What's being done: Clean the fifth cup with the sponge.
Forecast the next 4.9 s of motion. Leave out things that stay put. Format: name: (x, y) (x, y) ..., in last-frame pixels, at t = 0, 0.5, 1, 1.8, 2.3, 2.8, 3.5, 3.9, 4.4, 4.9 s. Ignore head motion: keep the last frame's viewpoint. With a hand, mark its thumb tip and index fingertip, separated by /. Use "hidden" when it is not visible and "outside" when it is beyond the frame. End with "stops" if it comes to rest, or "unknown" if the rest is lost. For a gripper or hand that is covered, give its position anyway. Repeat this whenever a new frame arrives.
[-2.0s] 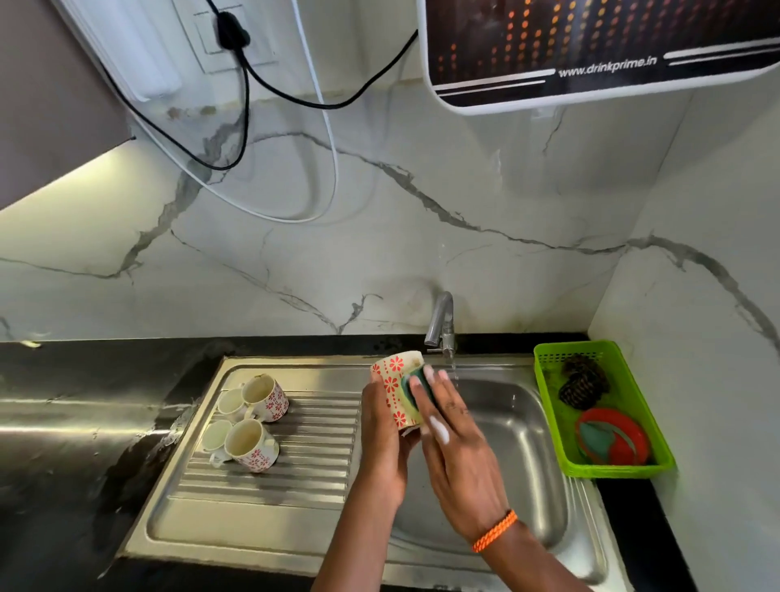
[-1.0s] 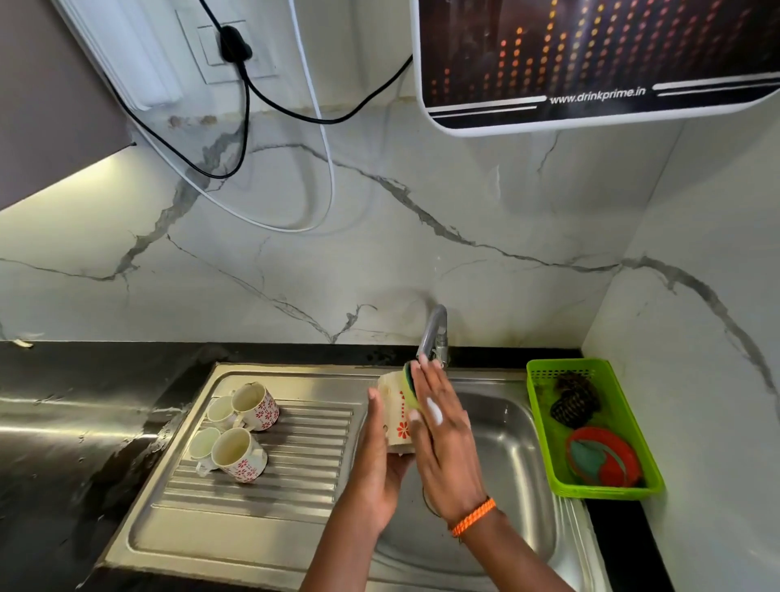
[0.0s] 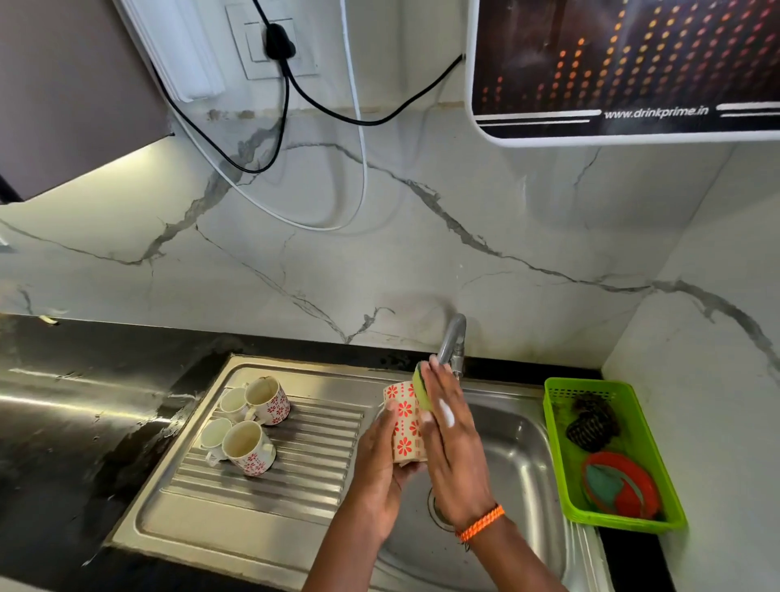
white cup with red flowers: (406, 421) (397, 420) (398, 420) (389, 419) (381, 400) (372, 402) (344, 387) (320, 394) (309, 401) (313, 403)
green and yellow sponge: (423, 391) (412, 399) (413, 409) (407, 387) (400, 399) (390, 401) (323, 383) (322, 380) (299, 413) (313, 422)
left hand: (398, 403)/(409, 406) (405, 412)/(410, 406) (405, 406)/(416, 403) (392, 399)/(401, 399) (375, 397)/(408, 394) (367, 394)/(399, 395) (340, 385)/(366, 384) (323, 383)/(360, 393) (312, 402)/(347, 418) (301, 393)/(343, 407)
right hand: (427, 408)/(430, 366) (417, 419)/(420, 376) (418, 430)/(417, 386) (415, 406)/(409, 366) (403, 429)/(405, 382) (397, 428)/(395, 384) (327, 413)/(325, 368) (319, 413)/(322, 375) (296, 445)/(289, 407) (318, 463)/(299, 425)

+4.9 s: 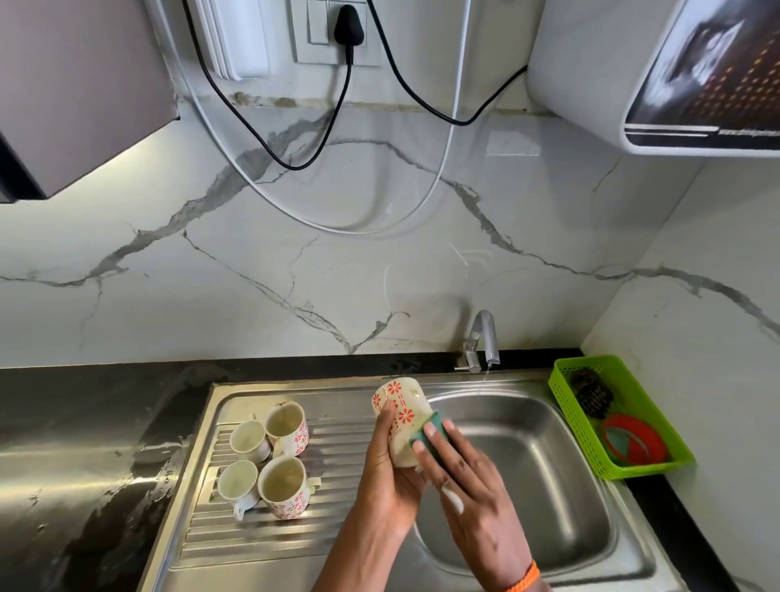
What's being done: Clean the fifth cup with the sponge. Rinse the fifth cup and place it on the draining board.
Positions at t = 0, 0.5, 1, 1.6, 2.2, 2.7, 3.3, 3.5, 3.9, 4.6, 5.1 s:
white cup with red flowers: (405, 419) (424, 425) (425, 418) (428, 427) (430, 421) (438, 448) (512, 447) (546, 452) (524, 443) (475, 388) (469, 374)
green and yellow sponge: (429, 437) (454, 408) (474, 429) hidden hidden hidden (555, 420) (596, 409) (636, 439) (647, 436) (647, 436)
left hand: (398, 409)/(431, 417) (415, 404)/(425, 410) (424, 406)/(412, 395) (432, 421)/(418, 400) (423, 412)/(440, 429) (428, 417)/(446, 447) (531, 460)/(499, 444) (564, 453)/(527, 459) (553, 450)/(520, 445) (465, 359)/(477, 378) (459, 369)/(479, 371)
right hand: (443, 478)/(422, 443) (470, 434)/(456, 400) (468, 417)/(452, 409) (441, 452)/(429, 428) (433, 440)/(429, 425) (452, 472)/(436, 467) (538, 435)/(530, 407) (585, 426)/(582, 398) (648, 453)/(626, 430) (474, 363)/(463, 362) (471, 366)/(486, 346)

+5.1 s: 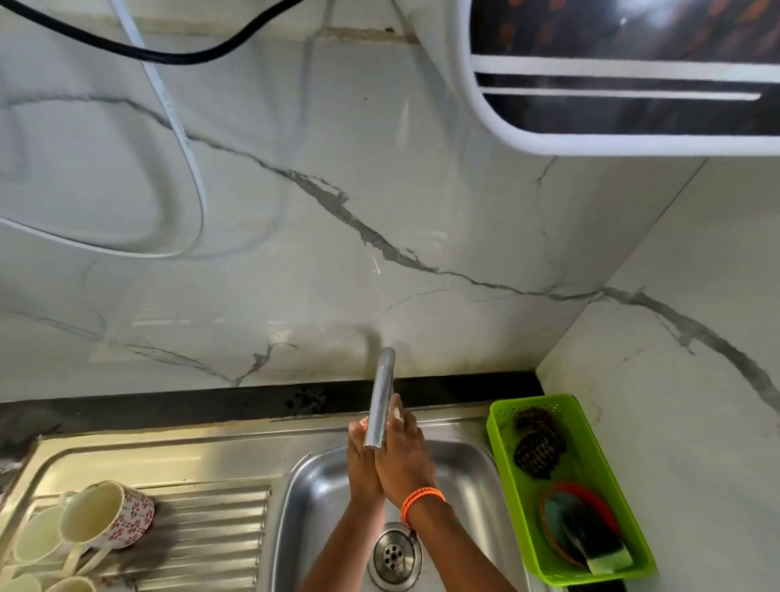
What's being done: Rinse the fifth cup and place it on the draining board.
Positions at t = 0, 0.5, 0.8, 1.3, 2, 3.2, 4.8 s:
white cup with red flowers: (367, 435) (364, 440) (362, 443) (362, 461) (359, 460) (377, 455) (363, 468)
left hand: (355, 426)/(385, 426) (384, 432)/(363, 401) (367, 436)/(377, 439) (343, 429)/(379, 432) (328, 427)/(371, 437) (365, 422)/(378, 431) (384, 448)/(375, 449)
right hand: (367, 428)/(396, 392) (384, 409)/(379, 419) (374, 419)/(379, 407) (355, 429)/(363, 417) (378, 432)/(364, 445) (386, 406)/(371, 433) (382, 407)/(359, 423)

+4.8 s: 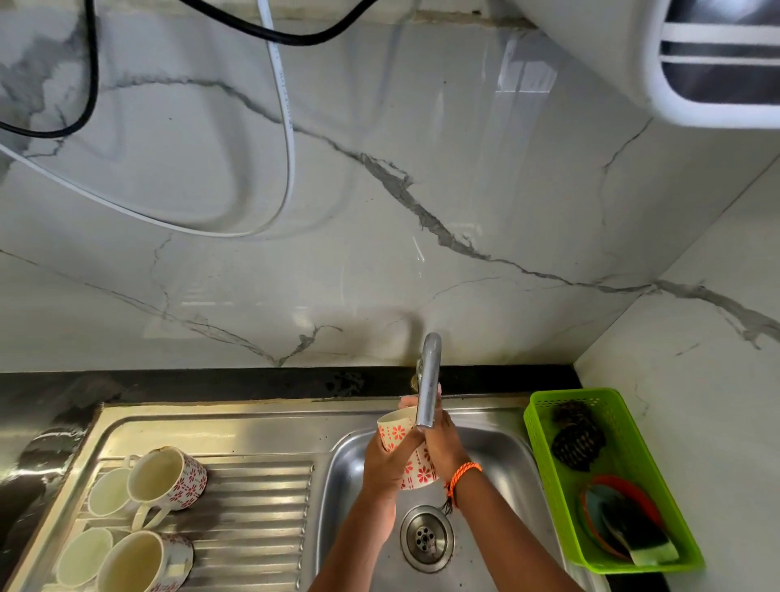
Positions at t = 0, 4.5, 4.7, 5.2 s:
white cup with red flowers: (408, 448) (452, 426) (452, 402) (408, 421)
left hand: (432, 430)/(418, 432) (422, 465)/(423, 431) (411, 466)/(414, 436) (387, 445)/(383, 428)
right hand: (428, 391)/(403, 405) (462, 426)/(464, 414) (462, 403)/(464, 391) (424, 421)/(424, 407)

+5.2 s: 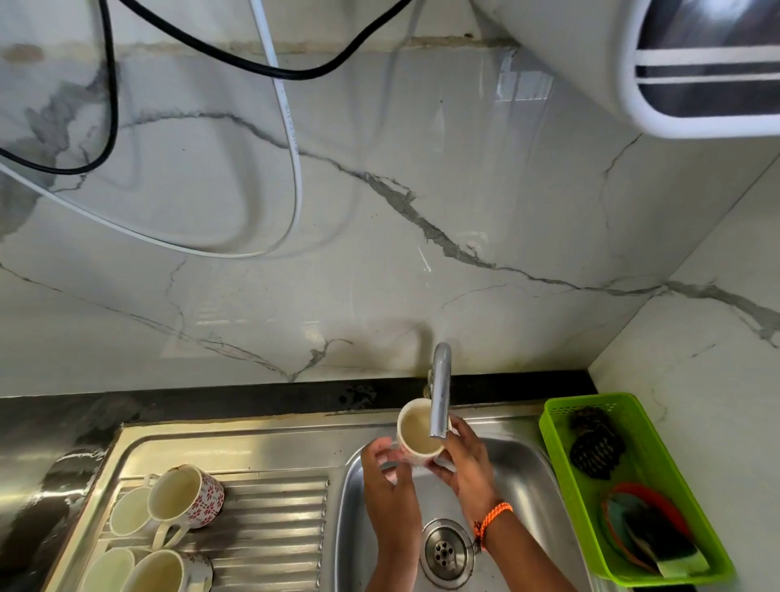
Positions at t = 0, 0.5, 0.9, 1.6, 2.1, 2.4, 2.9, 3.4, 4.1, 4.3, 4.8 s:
white cup with red flowers: (422, 432) (459, 426) (429, 449) (423, 417) (438, 437) (436, 439) (420, 458) (422, 455) (406, 461) (416, 461) (423, 445)
left hand: (402, 458)/(398, 440) (437, 444)/(432, 429) (427, 464)/(414, 463) (422, 433)/(413, 427) (413, 435)/(417, 441) (405, 436)/(424, 446) (414, 434)/(436, 441) (404, 440)/(427, 447) (418, 454)/(399, 429) (431, 456)/(405, 414) (428, 437)/(414, 428)
right hand: (438, 432)/(438, 418) (465, 424)/(469, 408) (439, 447)/(440, 424) (442, 421)/(444, 398) (452, 434)/(457, 413) (457, 435)/(447, 416) (420, 427)/(424, 394) (446, 451)/(441, 412) (456, 470)/(445, 442) (453, 464)/(436, 449) (458, 410)/(439, 410)

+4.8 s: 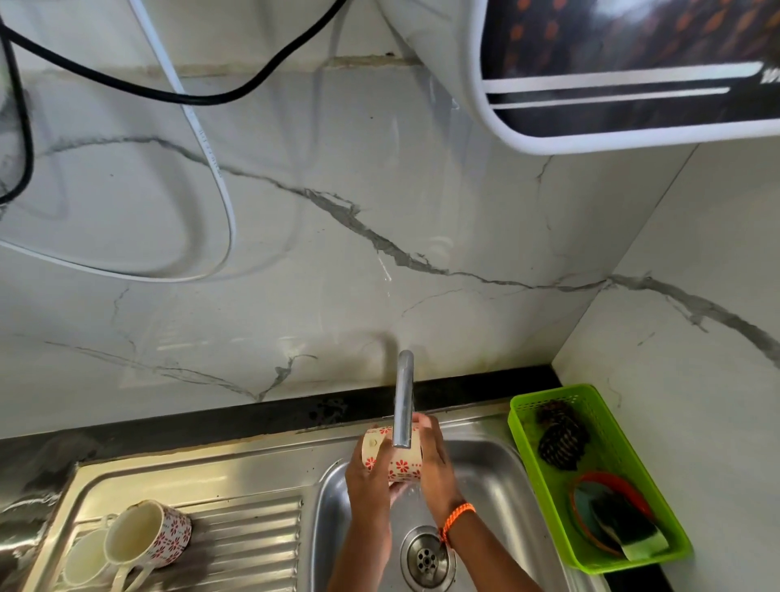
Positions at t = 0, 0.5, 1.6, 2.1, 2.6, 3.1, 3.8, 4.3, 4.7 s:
white cup with red flowers: (394, 454) (393, 461) (344, 529) outside (193, 568) stops
left hand: (396, 446)/(383, 439) (370, 445)/(389, 447) (350, 567)/(354, 504) outside/(222, 588) outside outside outside outside outside
right hand: (422, 417)/(405, 418) (414, 411)/(405, 419) (364, 567)/(343, 561) outside/(219, 570) outside/(170, 541) outside/(183, 523) (364, 444)/(386, 419) (366, 457)/(386, 427) (317, 560)/(306, 540)

